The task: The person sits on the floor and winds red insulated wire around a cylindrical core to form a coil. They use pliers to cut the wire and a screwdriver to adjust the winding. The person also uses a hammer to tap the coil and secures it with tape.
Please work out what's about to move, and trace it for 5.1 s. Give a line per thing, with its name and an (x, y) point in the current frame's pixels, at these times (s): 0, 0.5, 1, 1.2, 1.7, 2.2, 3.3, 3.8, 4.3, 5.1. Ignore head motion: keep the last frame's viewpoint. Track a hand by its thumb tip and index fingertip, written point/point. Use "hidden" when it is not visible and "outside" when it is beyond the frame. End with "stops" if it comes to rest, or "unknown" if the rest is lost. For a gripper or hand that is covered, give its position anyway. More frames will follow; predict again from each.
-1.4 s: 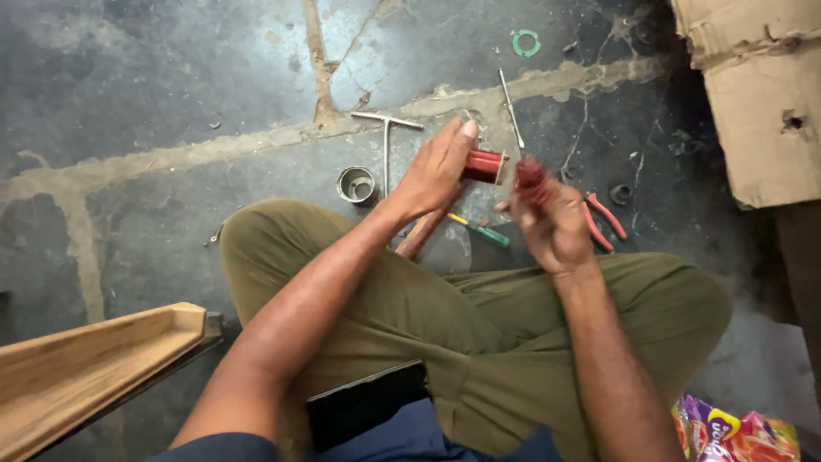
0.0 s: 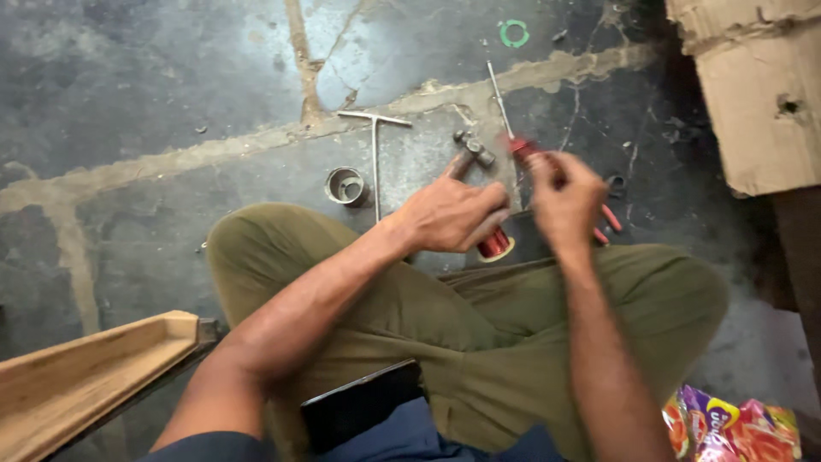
bobbin wound with red copper wire: (491, 240) (450, 170) (475, 238) (477, 203) (445, 156) (484, 229) (447, 153) (472, 223) (463, 182) (460, 181)
bundle of red copper wire: (534, 158) (475, 203) (533, 155) (503, 168) (465, 211) (471, 168) (446, 223) (524, 153) (479, 205) (480, 199)
left hand: (502, 218)/(494, 207) (439, 129)/(427, 136) (492, 217)/(474, 200) (482, 173)/(470, 165) (432, 112)/(429, 132) (491, 204)/(488, 188) (444, 124)/(433, 118) (485, 192)/(474, 176) (464, 146)/(452, 142) (458, 134)/(457, 153)
right hand: (536, 159)/(539, 158) (489, 198)/(481, 190) (543, 156)/(544, 150) (511, 173)/(513, 155) (488, 214)/(475, 196) (503, 185)/(506, 170) (469, 216)/(466, 202) (539, 158)/(539, 146) (500, 202)/(494, 191) (494, 194)/(492, 186)

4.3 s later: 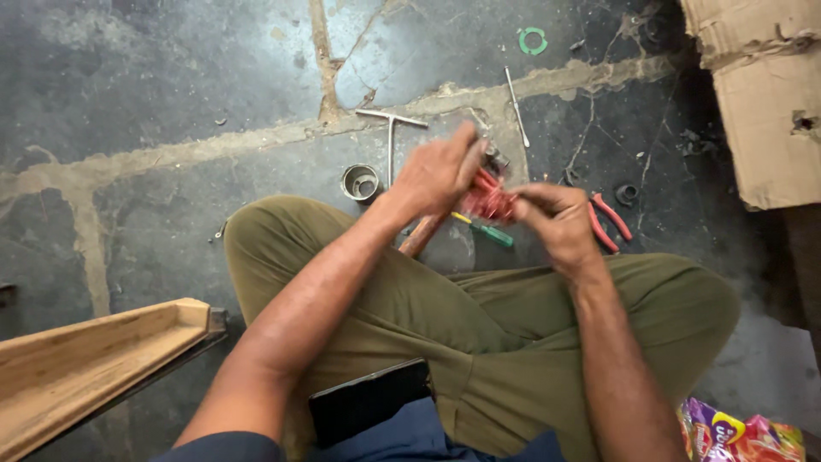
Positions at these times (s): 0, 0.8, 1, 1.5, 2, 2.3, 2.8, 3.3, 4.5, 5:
bobbin wound with red copper wire: (480, 182) (477, 181) (474, 172) (470, 164) (508, 234) (473, 175) (499, 210) (492, 216) (449, 136) (472, 157)
bundle of red copper wire: (494, 205) (495, 200) (503, 193) (476, 225) (459, 234) (449, 241) (521, 186) (581, 154) (454, 230) (511, 189)
left hand: (482, 147)/(470, 142) (478, 134)/(475, 153) (466, 127)/(475, 160) (471, 136)/(459, 144) (518, 213)/(510, 199) (478, 145)/(460, 141) (502, 183)/(500, 172) (506, 187)/(498, 183) (436, 97)/(427, 104) (463, 113)/(470, 133)
right hand: (515, 204)/(509, 193) (509, 196)/(507, 188) (497, 200)/(504, 183) (485, 232)/(480, 212) (511, 197)/(512, 175) (460, 254)/(449, 228) (520, 198)/(529, 180) (600, 151)/(570, 160) (474, 241)/(466, 216) (510, 197)/(517, 184)

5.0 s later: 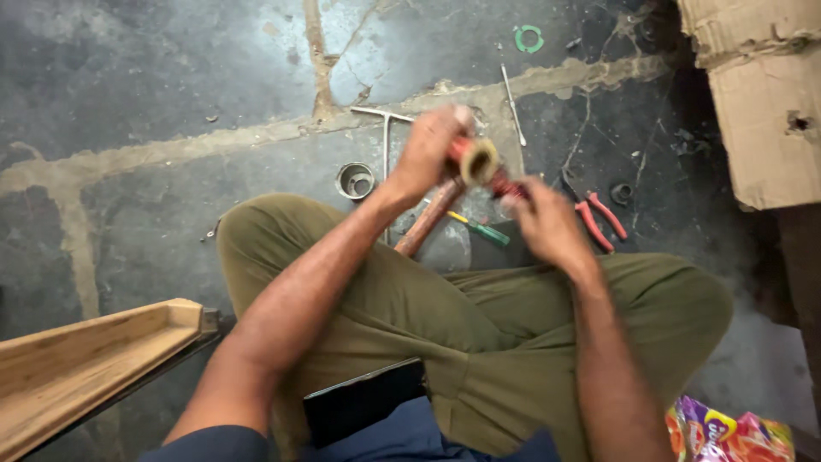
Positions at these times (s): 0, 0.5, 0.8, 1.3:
bobbin wound with red copper wire: (470, 157) (485, 219) (463, 154) (480, 198)
bundle of red copper wire: (508, 189) (574, 151) (490, 206) (563, 148)
left hand: (460, 112)/(467, 133) (494, 187)/(490, 183) (460, 111)/(459, 135) (492, 163)/(482, 170)
right hand: (507, 197)/(513, 184) (586, 163)/(564, 168) (489, 216)/(488, 202) (563, 159)/(558, 151)

